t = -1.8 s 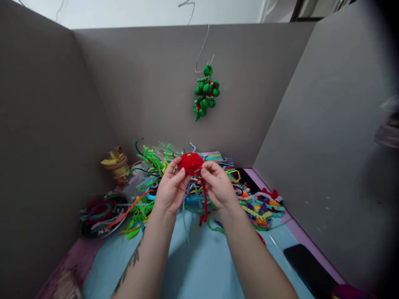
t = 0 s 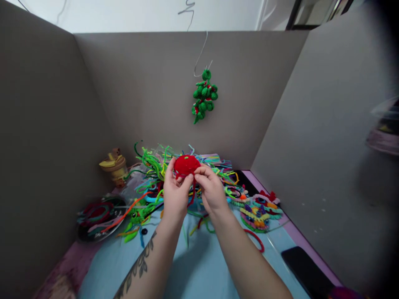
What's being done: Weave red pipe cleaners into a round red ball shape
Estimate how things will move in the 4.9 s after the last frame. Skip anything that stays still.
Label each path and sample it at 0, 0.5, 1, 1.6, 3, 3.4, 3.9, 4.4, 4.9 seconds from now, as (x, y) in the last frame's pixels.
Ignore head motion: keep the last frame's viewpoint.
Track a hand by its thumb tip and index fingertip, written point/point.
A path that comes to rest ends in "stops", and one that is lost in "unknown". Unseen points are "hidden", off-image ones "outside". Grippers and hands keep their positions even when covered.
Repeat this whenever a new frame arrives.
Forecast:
left hand: (194, 173)/(175, 157) (195, 176)/(176, 159) (197, 180)/(188, 161) (199, 180)/(184, 157) (187, 172)/(170, 156) (188, 171)/(182, 159) (189, 172)/(183, 161) (189, 173)/(188, 163) (191, 176)/(193, 165)

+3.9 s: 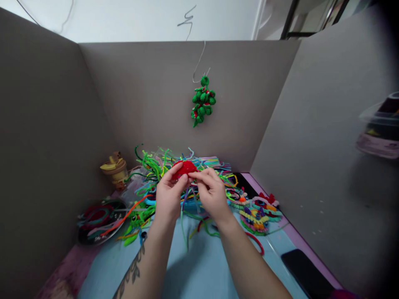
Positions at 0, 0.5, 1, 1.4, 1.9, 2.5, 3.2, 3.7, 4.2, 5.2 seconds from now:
red woven pipe cleaner ball: (185, 171) (185, 167) (187, 167) (188, 168) (185, 171) (185, 170) (188, 170) (188, 167) (181, 169) (175, 168)
left hand: (189, 175)/(183, 164) (189, 176)/(187, 165) (190, 178)/(193, 168) (193, 178)/(189, 166) (192, 176)/(180, 164) (183, 173)/(176, 165) (188, 175)/(179, 164) (193, 176)/(185, 164) (183, 173)/(175, 162) (178, 171)/(169, 161)
right hand: (199, 178)/(188, 175) (195, 174)/(196, 176) (196, 175)/(199, 181) (196, 176)/(199, 180) (198, 178)/(193, 181) (200, 176)/(196, 176) (199, 173)/(198, 177) (197, 174)/(197, 176) (208, 176)/(204, 175) (206, 179)/(205, 181)

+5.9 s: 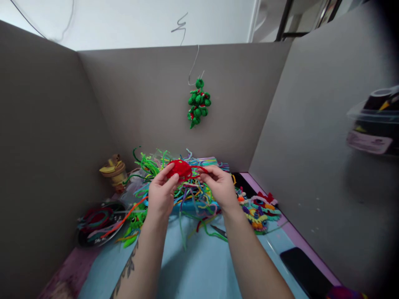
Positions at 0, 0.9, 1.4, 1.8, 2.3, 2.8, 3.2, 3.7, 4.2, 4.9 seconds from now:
left hand: (179, 173)/(173, 164) (182, 176)/(178, 165) (172, 171)/(177, 162) (166, 176)/(182, 164) (190, 180)/(181, 163) (181, 187)/(179, 172) (187, 179)/(174, 162) (182, 181)/(183, 169) (181, 174)/(174, 163) (186, 176)/(177, 168)
right hand: (200, 173)/(198, 172) (201, 171)/(202, 173) (196, 174)/(196, 173) (189, 182)/(183, 178) (193, 183)/(189, 185) (169, 210)/(160, 212) (183, 194)/(177, 192) (194, 173)/(196, 173) stops

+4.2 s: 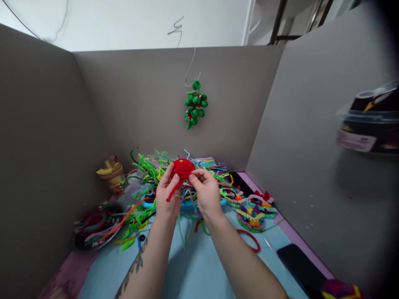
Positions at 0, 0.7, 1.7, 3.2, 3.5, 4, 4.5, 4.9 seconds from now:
left hand: (179, 175)/(172, 165) (184, 177)/(176, 169) (189, 179)/(182, 171) (182, 177)/(181, 168) (174, 173)/(169, 167) (178, 176)/(175, 172) (175, 175)/(175, 169) (183, 176)/(175, 163)
right hand: (190, 175)/(192, 174) (191, 174)/(194, 174) (196, 173)/(201, 173) (194, 174)/(202, 174) (189, 180)/(194, 171) (201, 169)/(198, 169) (200, 167)/(198, 169) (196, 171)/(196, 173)

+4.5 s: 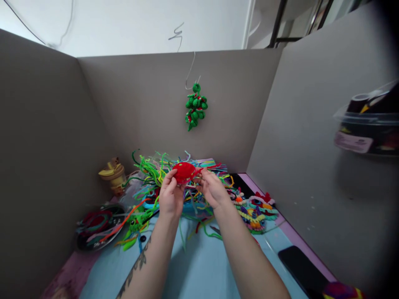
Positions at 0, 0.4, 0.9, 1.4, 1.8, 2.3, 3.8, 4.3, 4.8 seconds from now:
red woven pipe cleaner ball: (185, 173) (188, 171) (186, 173) (185, 174) (188, 171) (180, 171) (186, 170) (176, 171) (174, 169)
left hand: (176, 176)/(176, 170) (183, 177)/(176, 164) (183, 176)/(173, 167) (175, 173)/(175, 167) (181, 175)/(174, 168) (178, 175)/(172, 166) (185, 178)/(181, 168) (173, 173)/(168, 168) (172, 173)/(168, 168)
right hand: (201, 168)/(198, 170) (196, 172)/(196, 174) (191, 175)/(194, 180) (192, 174)/(192, 177) (193, 173)/(194, 173) (197, 170)/(198, 169) (197, 172)/(200, 176) (198, 170)/(203, 168) (193, 177)/(191, 175)

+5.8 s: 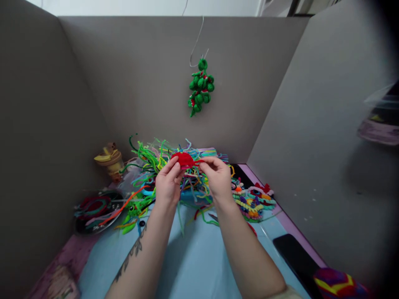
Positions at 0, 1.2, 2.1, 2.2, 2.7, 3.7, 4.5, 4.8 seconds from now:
right hand: (201, 163)/(201, 162) (199, 165)/(201, 163) (204, 167)/(201, 166) (204, 166)/(201, 166) (204, 167)/(201, 167) (197, 168)/(193, 169) stops

